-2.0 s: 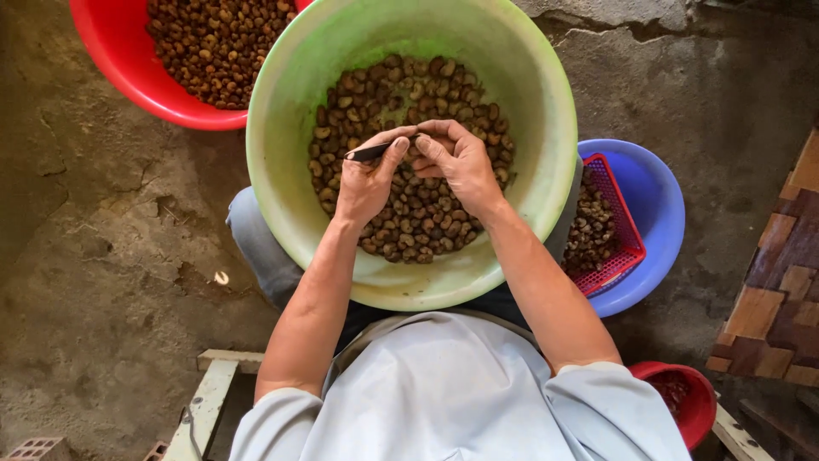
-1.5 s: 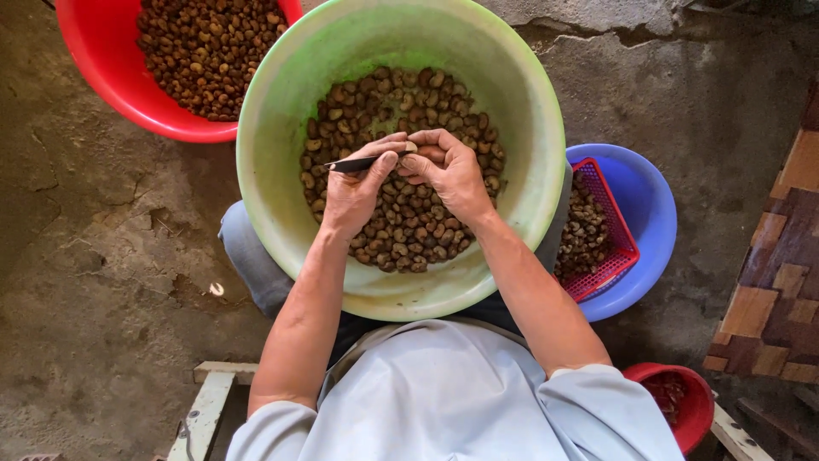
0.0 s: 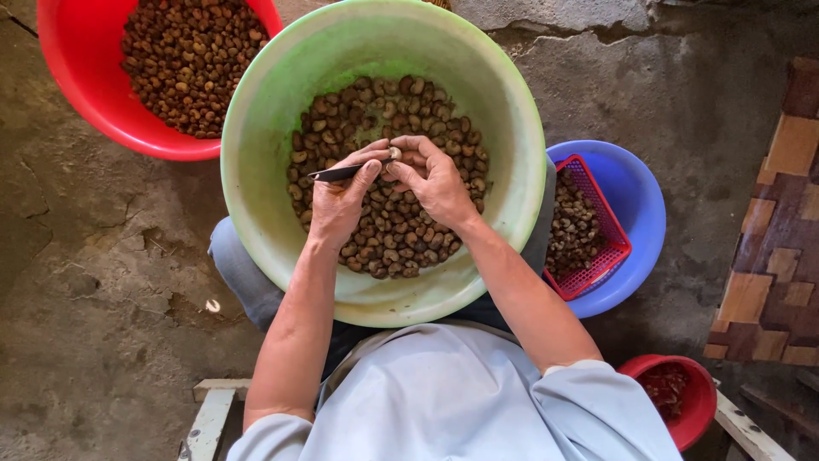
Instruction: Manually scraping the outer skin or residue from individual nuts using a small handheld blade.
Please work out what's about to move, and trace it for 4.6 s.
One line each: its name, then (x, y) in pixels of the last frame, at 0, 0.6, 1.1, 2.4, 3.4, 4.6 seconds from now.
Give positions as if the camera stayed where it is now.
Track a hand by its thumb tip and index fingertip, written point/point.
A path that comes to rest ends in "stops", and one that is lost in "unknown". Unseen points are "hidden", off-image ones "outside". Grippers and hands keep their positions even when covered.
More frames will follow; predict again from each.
small black-handled knife: (346, 172) (340, 169) (338, 167) (364, 176) (345, 174) (335, 171)
brown cashew nut: (394, 152) (391, 158) (489, 153) hidden hidden hidden
left hand: (379, 159)/(388, 149) (374, 157)/(384, 147) (363, 155)/(370, 146) (383, 170)/(384, 153) (375, 161)/(382, 147) (366, 157)/(376, 145)
right hand: (389, 164)/(390, 145) (388, 170)/(391, 149) (480, 163)/(486, 146) (453, 225)/(445, 220) (391, 155)/(386, 142) (376, 169)/(393, 148)

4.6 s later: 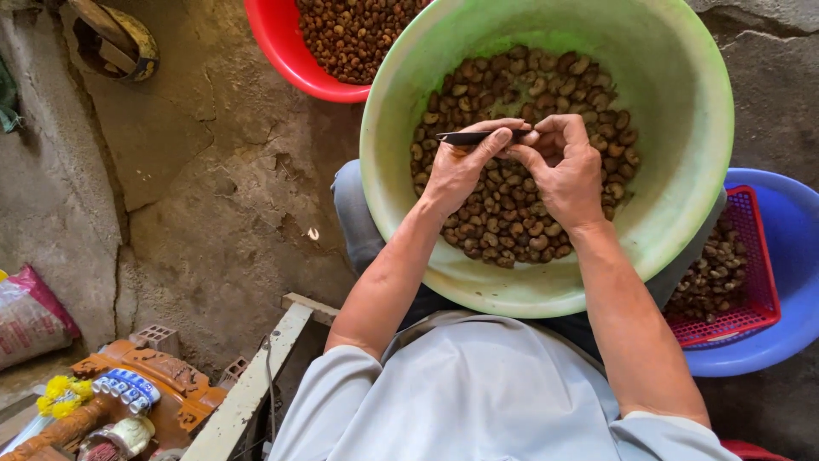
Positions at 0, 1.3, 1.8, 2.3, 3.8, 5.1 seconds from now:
right hand: (512, 145)/(537, 127) (528, 147)/(541, 130) (522, 148)/(538, 135) (527, 141)/(531, 131) (640, 212)/(639, 210) (525, 134)/(535, 115)

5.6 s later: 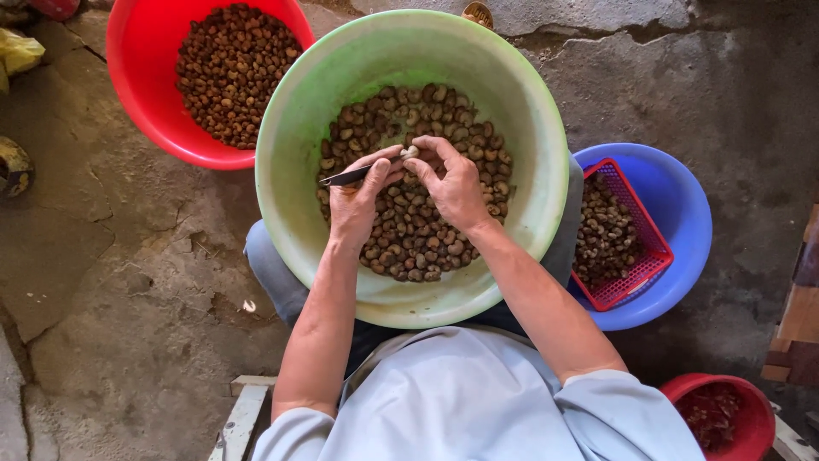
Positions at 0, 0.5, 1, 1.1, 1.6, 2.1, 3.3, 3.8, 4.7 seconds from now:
left hand: (387, 159)/(396, 149) (393, 163)/(401, 151) (395, 163)/(402, 153) (399, 166)/(406, 156) (395, 164)/(403, 154) (398, 166)/(404, 154) (386, 165)/(390, 152) (385, 165)/(392, 152) (402, 175)/(413, 164)
right hand: (408, 159)/(414, 144) (409, 162)/(410, 141) (408, 171)/(406, 147) (408, 172)/(408, 147) (412, 166)/(407, 148) (420, 161)/(414, 149) (426, 222)/(422, 211) (419, 208)/(419, 198) (419, 174)/(420, 149)

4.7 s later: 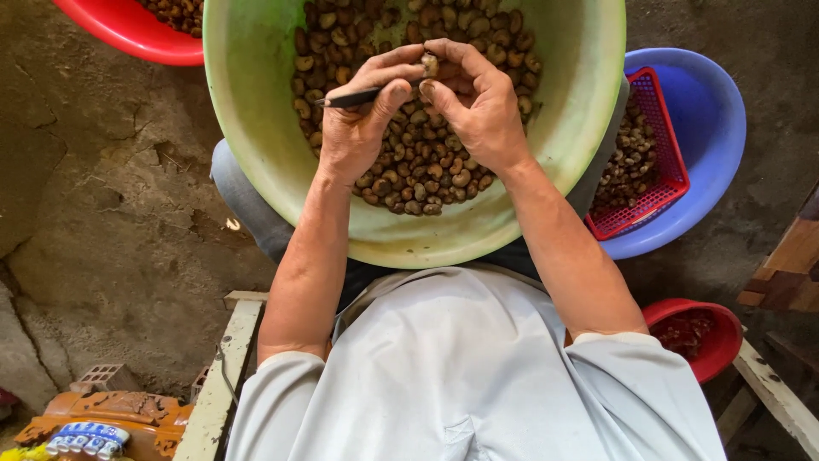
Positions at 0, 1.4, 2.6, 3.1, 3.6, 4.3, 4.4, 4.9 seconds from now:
small black-handled knife: (357, 97) (353, 93) (355, 95) (351, 93) (344, 77) (371, 83) (369, 83) (377, 86)
brown cashew nut: (429, 64) (430, 71) (431, 70) (431, 70) (693, 118) hidden hidden hidden
left hand: (402, 89)/(418, 72) (402, 84)/(418, 69) (400, 79)/(416, 63) (397, 76)/(413, 63) (379, 60)/(393, 49) (404, 78)/(407, 62) stops
right hand: (424, 87)/(427, 49) (420, 92)/(435, 64) (434, 77)/(421, 62) (438, 75)/(426, 64) (679, 114)/(688, 100) (427, 188)/(423, 176) (413, 195)/(408, 178) (417, 191)/(413, 184)

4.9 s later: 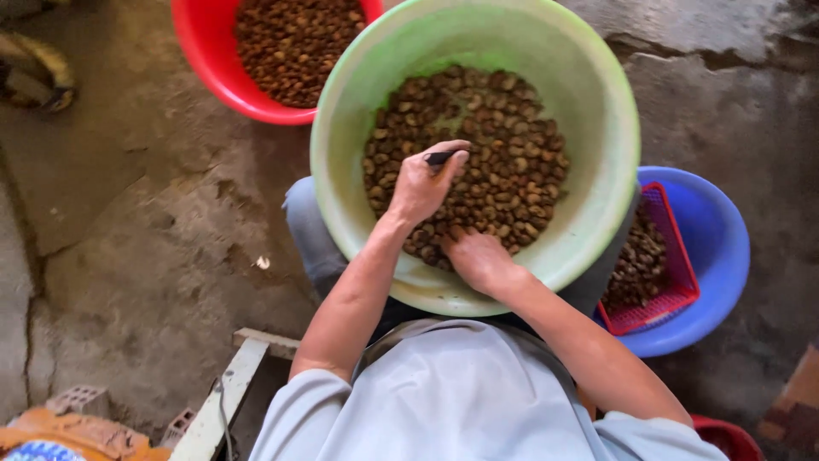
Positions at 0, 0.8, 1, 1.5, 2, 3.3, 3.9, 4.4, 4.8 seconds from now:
small black-handled knife: (442, 158) (437, 155) (427, 150) (430, 151) (428, 153) (428, 156) (424, 152) (432, 157) (423, 153)
brown cashew nut: hidden (474, 151) (472, 146) (479, 147) (480, 144) (479, 145) (471, 154) (489, 146) (618, 160)
right hand: (452, 251)/(448, 245) (467, 160)/(476, 136) (465, 160)/(476, 136) (473, 159)/(482, 136) (478, 153)/(478, 134) (472, 161)/(480, 135) (467, 165)/(479, 144) (488, 155)/(485, 139) (617, 173)/(618, 154)

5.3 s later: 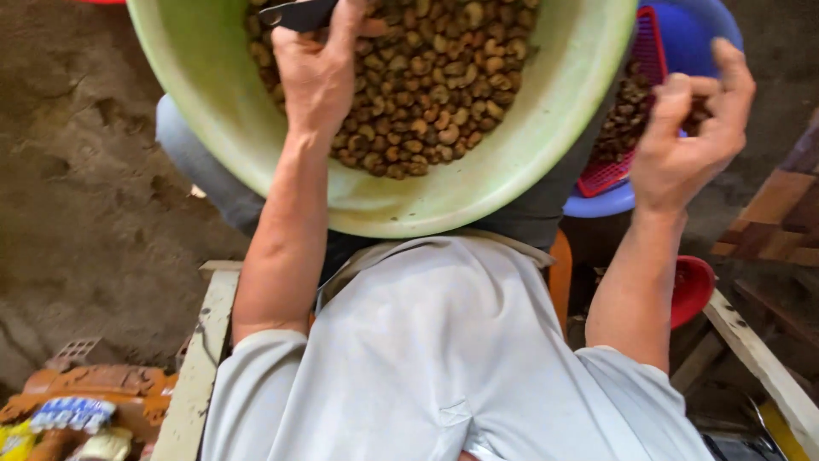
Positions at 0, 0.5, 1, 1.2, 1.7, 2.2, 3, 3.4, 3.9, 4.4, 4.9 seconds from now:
small black-handled knife: (302, 13) (305, 14) (316, 24) (329, 25) (314, 17) (314, 17) (328, 19) (330, 21) (333, 22) (323, 25) (310, 4)
brown cashew nut: hidden hidden outside outside (410, 2) (405, 5) outside outside outside outside (732, 0)
left hand: (356, 1)/outside (348, 1)/(363, 10) (369, 2)/outside (384, 10)/outside (375, 7)/outside (374, 4)/outside (379, 2)/outside (387, 4)/outside (391, 7)/outside (386, 3)/outside outside
right hand: (678, 83)/(707, 48) (363, 136)/(354, 136) (416, 6)/outside outside (404, 24)/outside (405, 27)/outside (415, 14)/outside (432, 4)/outside (420, 10)/outside (415, 17)/outside (718, 17)/outside

